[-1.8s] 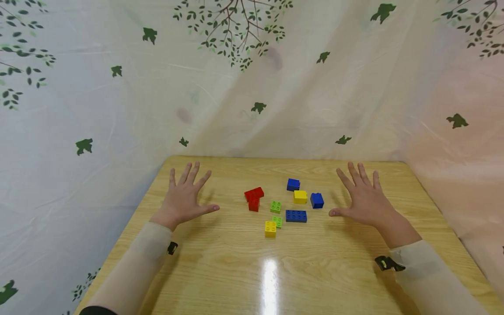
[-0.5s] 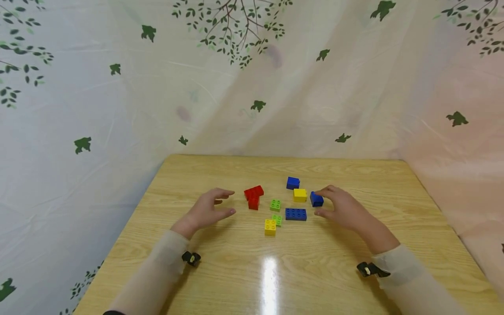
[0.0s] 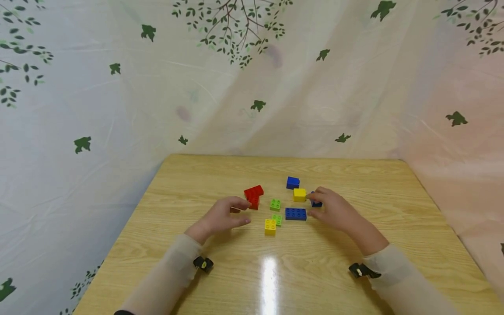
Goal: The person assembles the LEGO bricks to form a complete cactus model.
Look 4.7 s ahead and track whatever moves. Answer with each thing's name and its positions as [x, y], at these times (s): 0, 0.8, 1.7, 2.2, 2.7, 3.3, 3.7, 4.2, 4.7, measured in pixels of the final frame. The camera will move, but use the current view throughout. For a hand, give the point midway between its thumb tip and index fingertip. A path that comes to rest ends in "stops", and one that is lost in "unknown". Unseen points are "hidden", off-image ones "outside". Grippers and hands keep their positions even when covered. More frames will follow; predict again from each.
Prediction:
long blue LEGO brick: [295, 214] [295, 214] [296, 213] [292, 214] [286, 216] [282, 221] [280, 223] stops
left hand: [252, 213] [271, 224] [276, 231] stops
right hand: [308, 206] [294, 213] [294, 215] [289, 215] [283, 218] [278, 222] [276, 225] stops

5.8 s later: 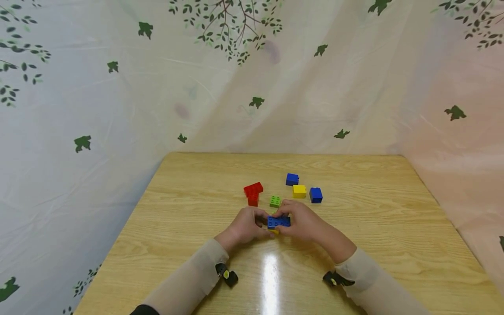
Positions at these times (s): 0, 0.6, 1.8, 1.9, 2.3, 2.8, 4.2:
right hand: [275, 225] [275, 222] [280, 198] [279, 197] [276, 200] stops

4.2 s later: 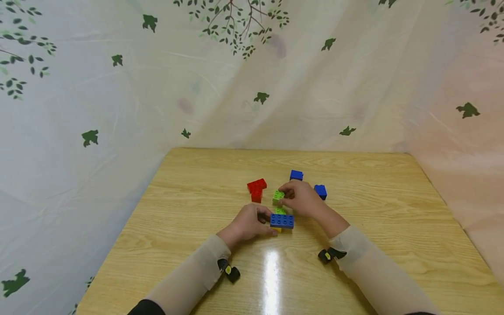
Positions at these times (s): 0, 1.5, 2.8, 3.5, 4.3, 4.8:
lime green square LEGO brick: [278, 198] [277, 211] [276, 216] stops
left hand: [278, 227] [277, 227] [278, 227] [278, 226] [268, 213] [250, 182]
right hand: [280, 197] [277, 212] [276, 218] stops

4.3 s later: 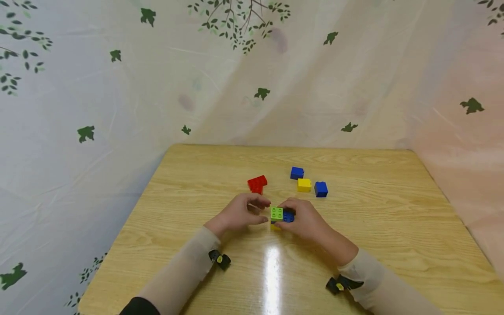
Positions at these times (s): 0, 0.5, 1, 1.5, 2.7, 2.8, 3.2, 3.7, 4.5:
long red LEGO brick: [257, 181] [257, 181] [257, 181] [258, 181] [249, 179] [248, 179] [245, 181] [252, 187] [267, 202]
left hand: [269, 211] [251, 180] [253, 182] [257, 180] [255, 180] [255, 180] [251, 182] [259, 187] [274, 204]

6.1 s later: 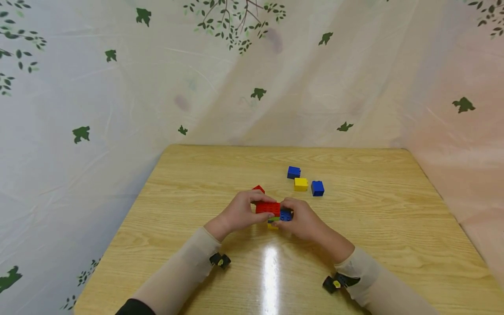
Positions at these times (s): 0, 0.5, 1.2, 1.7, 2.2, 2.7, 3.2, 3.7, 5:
left hand: [276, 210] [276, 211] [276, 212] [276, 212] [276, 212] [269, 203] [259, 191] [260, 191] [261, 195]

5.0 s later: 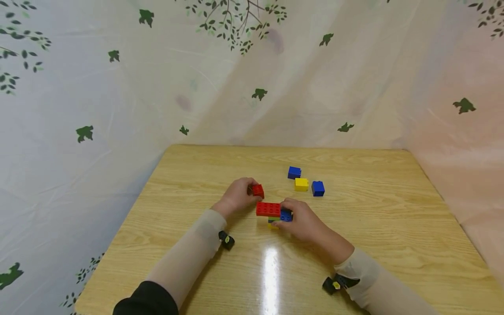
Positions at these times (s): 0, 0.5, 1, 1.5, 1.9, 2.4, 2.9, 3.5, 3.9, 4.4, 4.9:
red square LEGO brick: [257, 191] [255, 189] [253, 188] [252, 190] [252, 192] [252, 191] [255, 198] stops
left hand: [261, 194] [259, 191] [257, 191] [257, 193] [257, 195] [258, 194] [260, 201] [260, 204] stops

